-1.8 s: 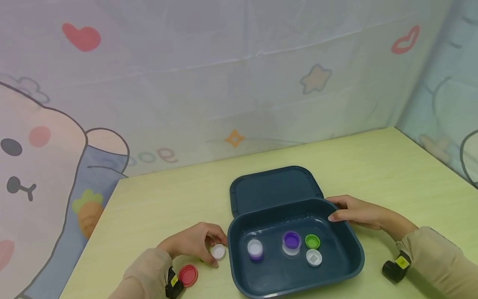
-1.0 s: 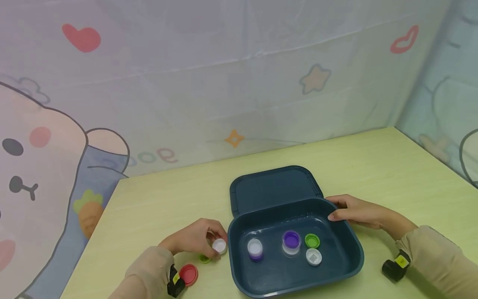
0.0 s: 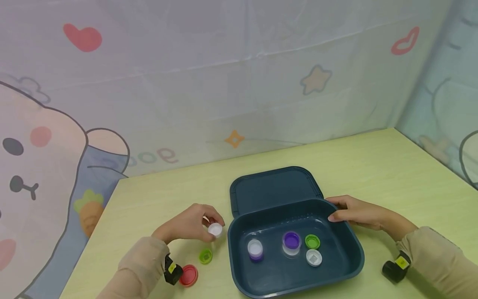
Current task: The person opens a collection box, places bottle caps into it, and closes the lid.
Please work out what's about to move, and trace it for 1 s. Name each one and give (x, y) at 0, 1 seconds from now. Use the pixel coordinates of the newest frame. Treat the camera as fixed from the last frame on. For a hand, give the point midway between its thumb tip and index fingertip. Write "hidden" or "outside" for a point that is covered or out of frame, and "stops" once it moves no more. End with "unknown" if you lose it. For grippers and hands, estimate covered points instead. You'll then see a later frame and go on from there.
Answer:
white bottle cap: (215, 229) (221, 219)
left hand: (220, 228) (225, 218)

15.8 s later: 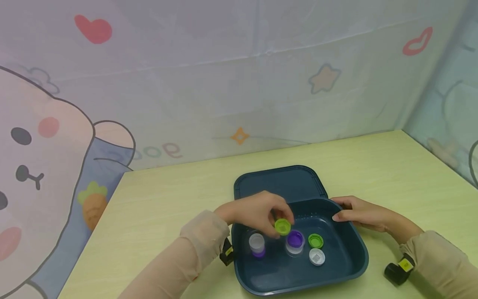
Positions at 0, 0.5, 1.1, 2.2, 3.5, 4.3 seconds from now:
lime green bottle cap: (282, 227) (288, 231) (297, 251) (301, 263) (303, 270) (303, 270)
left hand: (281, 225) (287, 228) (295, 247) (297, 259) (285, 248) (264, 232)

